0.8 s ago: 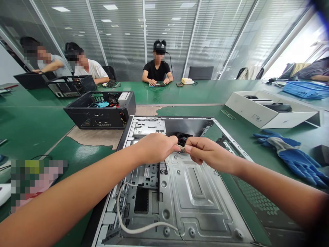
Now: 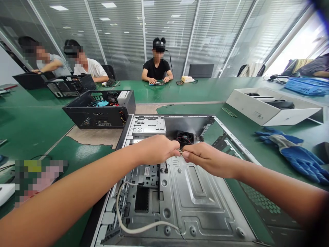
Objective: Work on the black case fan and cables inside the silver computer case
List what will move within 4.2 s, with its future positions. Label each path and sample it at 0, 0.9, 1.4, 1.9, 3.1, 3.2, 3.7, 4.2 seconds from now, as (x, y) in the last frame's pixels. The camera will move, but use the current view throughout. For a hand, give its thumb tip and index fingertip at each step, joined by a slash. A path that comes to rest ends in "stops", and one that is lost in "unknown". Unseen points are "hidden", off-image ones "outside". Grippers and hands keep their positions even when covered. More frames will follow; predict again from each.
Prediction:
bundle of thin multicolored wires: (181, 152) (180, 156) (186, 146) (180, 154) (181, 151) (182, 149) (183, 157) (189, 159)
left hand: (179, 154)/(170, 156) (172, 157)/(169, 156) (182, 145)/(172, 151) (174, 157)/(169, 158) (175, 151)/(170, 154) (179, 148)/(171, 154) (168, 158)/(171, 160) (184, 157)/(176, 163)
right hand: (181, 153)/(194, 164) (179, 155)/(190, 165) (184, 148)/(187, 147) (178, 157)/(192, 165) (180, 151)/(186, 156) (181, 151)/(186, 153) (181, 159)/(192, 166) (187, 163)/(196, 166)

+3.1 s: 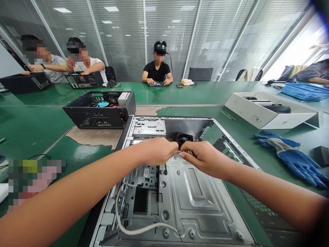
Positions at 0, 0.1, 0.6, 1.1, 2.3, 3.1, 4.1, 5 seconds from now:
bundle of thin multicolored wires: (180, 152) (181, 150) (182, 158) (188, 160) (178, 155) (177, 155) (181, 156) (182, 159)
left hand: (175, 152)/(169, 155) (178, 149)/(171, 155) (167, 159)/(170, 161) (183, 158)/(175, 164) (163, 159)/(165, 160) (166, 156)/(166, 157) (177, 161)/(170, 162) (175, 162)/(169, 160)
right hand: (180, 152)/(185, 157) (181, 152)/(185, 154) (180, 160)/(191, 167) (187, 164)/(195, 167) (177, 157)/(190, 163) (178, 158)/(185, 165) (181, 164)/(192, 168) (182, 165)/(192, 169)

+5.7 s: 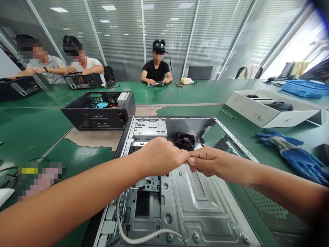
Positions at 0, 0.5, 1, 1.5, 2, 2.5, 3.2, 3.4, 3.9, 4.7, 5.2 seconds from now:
bundle of thin multicolored wires: (188, 161) (183, 163) (187, 158) (183, 158) (181, 157) (184, 155) (186, 156) (186, 152) (186, 157) (185, 157) (184, 154)
left hand: (172, 157)/(174, 160) (180, 166)/(170, 168) (173, 157)/(172, 158) (176, 159)/(170, 156) (177, 161)/(169, 162) (181, 159)/(171, 160) (175, 154)/(173, 156) (185, 157)/(176, 157) (180, 162)/(172, 162) (180, 160)/(173, 160) (182, 156)/(171, 160)
right hand: (185, 161)/(197, 174) (187, 168)/(194, 171) (186, 156)/(197, 171) (184, 161)/(189, 167) (184, 159)/(191, 168) (185, 157)/(193, 165) (185, 156)/(198, 168) (187, 154)/(194, 163) (185, 159)/(199, 169) (185, 157)/(197, 169) (185, 156)/(196, 164)

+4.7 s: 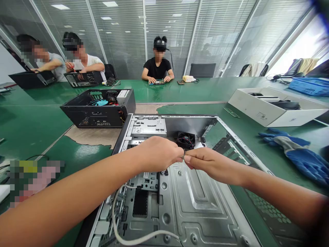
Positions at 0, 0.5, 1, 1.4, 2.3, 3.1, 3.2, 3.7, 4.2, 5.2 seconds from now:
bundle of thin multicolored wires: (184, 156) (183, 153) (182, 153) (181, 150) (182, 151) (184, 151) (184, 150) (183, 151) (184, 151) (185, 155)
left hand: (179, 159)/(171, 159) (181, 155)/(169, 160) (179, 157)/(168, 157) (182, 152)/(171, 157) (182, 153)/(170, 158) (180, 154)/(171, 156) (182, 154)/(172, 156) (181, 155)/(171, 158) (183, 154)/(172, 156) (182, 159)/(171, 165)
right hand: (183, 157)/(196, 169) (183, 155)/(195, 163) (181, 156)/(193, 167) (185, 152)/(191, 163) (182, 152)/(190, 162) (183, 152)/(193, 166) (185, 152)/(191, 163) stops

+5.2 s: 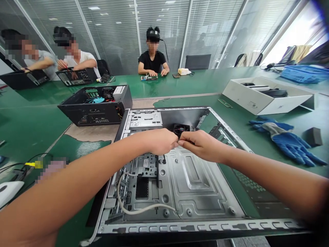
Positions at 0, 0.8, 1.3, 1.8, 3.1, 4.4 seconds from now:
bundle of thin multicolored wires: (178, 142) (178, 138) (179, 137) (180, 138) (179, 137) (179, 135)
left hand: (176, 145)/(167, 151) (177, 141)/(168, 147) (176, 140)/(168, 143) (176, 139)/(168, 145) stops

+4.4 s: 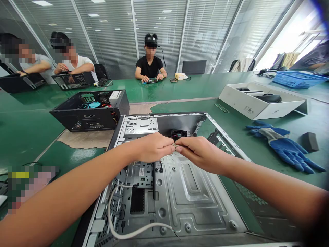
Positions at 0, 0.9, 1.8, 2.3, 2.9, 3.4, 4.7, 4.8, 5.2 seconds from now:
right hand: (177, 148)/(179, 154) (174, 149)/(183, 157) (175, 148)/(184, 157) (174, 147)/(180, 154) (174, 149)/(183, 158) (174, 145)/(181, 152) (174, 151)/(185, 160) (173, 149)/(183, 159) (173, 148)/(181, 156)

